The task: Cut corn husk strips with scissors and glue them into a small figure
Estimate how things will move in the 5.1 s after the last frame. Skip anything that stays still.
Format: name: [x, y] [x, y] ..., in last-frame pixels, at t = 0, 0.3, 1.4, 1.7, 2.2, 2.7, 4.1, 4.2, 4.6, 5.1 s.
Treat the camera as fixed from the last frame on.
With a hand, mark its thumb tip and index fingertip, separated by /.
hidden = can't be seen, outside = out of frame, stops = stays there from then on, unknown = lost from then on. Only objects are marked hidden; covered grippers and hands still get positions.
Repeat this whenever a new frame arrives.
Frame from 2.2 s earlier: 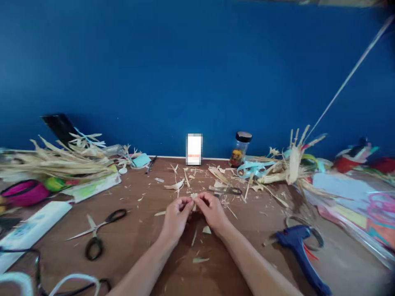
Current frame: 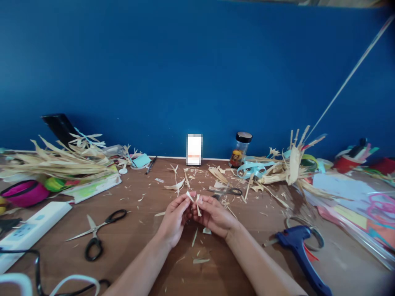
left hand: [192, 199]/[194, 193] [192, 199]/[192, 195] [192, 200]/[191, 199] [191, 200]/[191, 200] [191, 200]/[191, 200] [193, 200]/[192, 200] [194, 201]/[195, 201] stops

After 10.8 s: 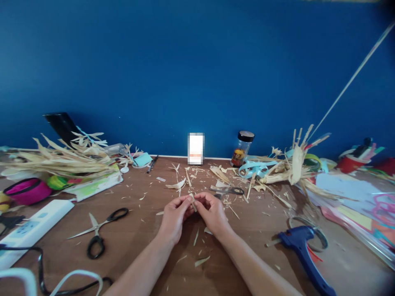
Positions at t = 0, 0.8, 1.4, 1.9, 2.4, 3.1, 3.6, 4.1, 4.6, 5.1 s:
left hand: [194, 197]/[193, 197] [193, 199]/[194, 198] [194, 199]/[194, 197] [194, 200]/[196, 198] [193, 199]/[194, 198] [190, 196]/[190, 197] [191, 196]/[191, 200] [197, 202]/[195, 206] [202, 205]/[205, 206] [201, 203]/[201, 205]
right hand: [196, 202]/[193, 198] [196, 202]/[192, 200] [196, 203]/[192, 201] [198, 202]/[193, 196] [199, 200]/[196, 191] [195, 202]/[191, 204] [191, 206]/[191, 204] [202, 196]/[201, 195] [203, 195]/[207, 187] [200, 197]/[202, 192]

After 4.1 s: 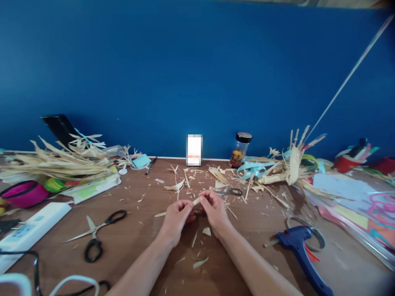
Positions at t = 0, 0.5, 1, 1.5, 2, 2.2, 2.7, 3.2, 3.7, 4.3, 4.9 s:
left hand: [195, 203]/[194, 207] [201, 206]/[203, 207] [200, 204]/[200, 206] [198, 203]/[199, 207] [198, 203]/[195, 203] [198, 204]/[195, 203] [197, 205]/[196, 206] [196, 204]/[195, 203] [199, 205]/[198, 209] [197, 206]/[197, 213] [194, 202]/[197, 205]
right hand: [200, 197]/[200, 197] [202, 196]/[206, 188] [198, 199]/[201, 193] [199, 197]/[196, 198] [199, 197]/[197, 197] [199, 197]/[198, 196] [199, 198]/[198, 197] [196, 202]/[196, 197] [198, 199]/[199, 197] [198, 201]/[195, 197] [195, 202]/[194, 201]

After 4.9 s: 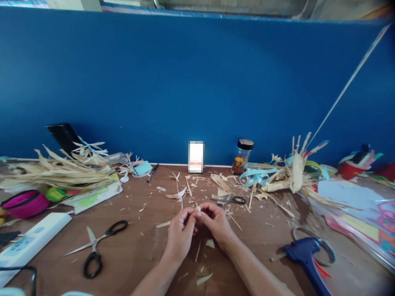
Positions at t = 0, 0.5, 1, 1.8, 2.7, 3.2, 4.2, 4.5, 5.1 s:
left hand: [198, 213]/[201, 215] [202, 215]/[204, 216] [203, 215]/[205, 222] [202, 214]/[202, 220] [201, 214]/[203, 218] [201, 214]/[202, 214] [200, 213]/[199, 216] [198, 213]/[197, 214] [191, 210]/[193, 208]
right hand: [198, 213]/[198, 211] [202, 208]/[202, 213] [205, 206]/[205, 211] [204, 208]/[197, 210] [203, 208]/[202, 208] [205, 205]/[203, 207] [201, 209]/[200, 204] [202, 210]/[201, 206] [207, 204]/[205, 203]

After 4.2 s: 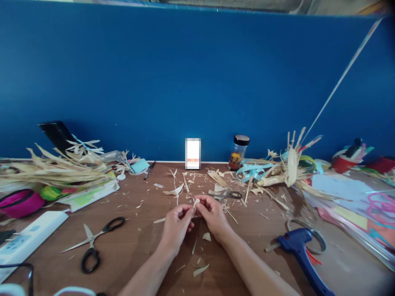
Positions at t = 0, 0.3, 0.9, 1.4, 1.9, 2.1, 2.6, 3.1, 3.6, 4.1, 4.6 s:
small black-handled scissors: [226, 194] [226, 194] [226, 194] [226, 194] [222, 197] [223, 194] [216, 181] [197, 190] [207, 190] [208, 185] [206, 189]
left hand: [195, 208]/[195, 210] [194, 208]/[193, 209] [187, 205]/[189, 203] [195, 207]/[194, 202] [195, 207]/[195, 206] [196, 208]/[196, 208] [196, 207]/[198, 205] [193, 207]/[196, 204] [200, 211]/[202, 215] [202, 191]/[204, 192] [199, 194]/[202, 192]
right hand: [197, 203]/[196, 199] [197, 204]/[197, 200] [203, 199]/[201, 198] [204, 197]/[201, 197] [239, 195]/[231, 193] [237, 192]/[231, 191] [222, 186]/[219, 184] [200, 200]/[203, 195] [228, 182]/[213, 189] [218, 190]/[212, 186] [211, 194]/[208, 191]

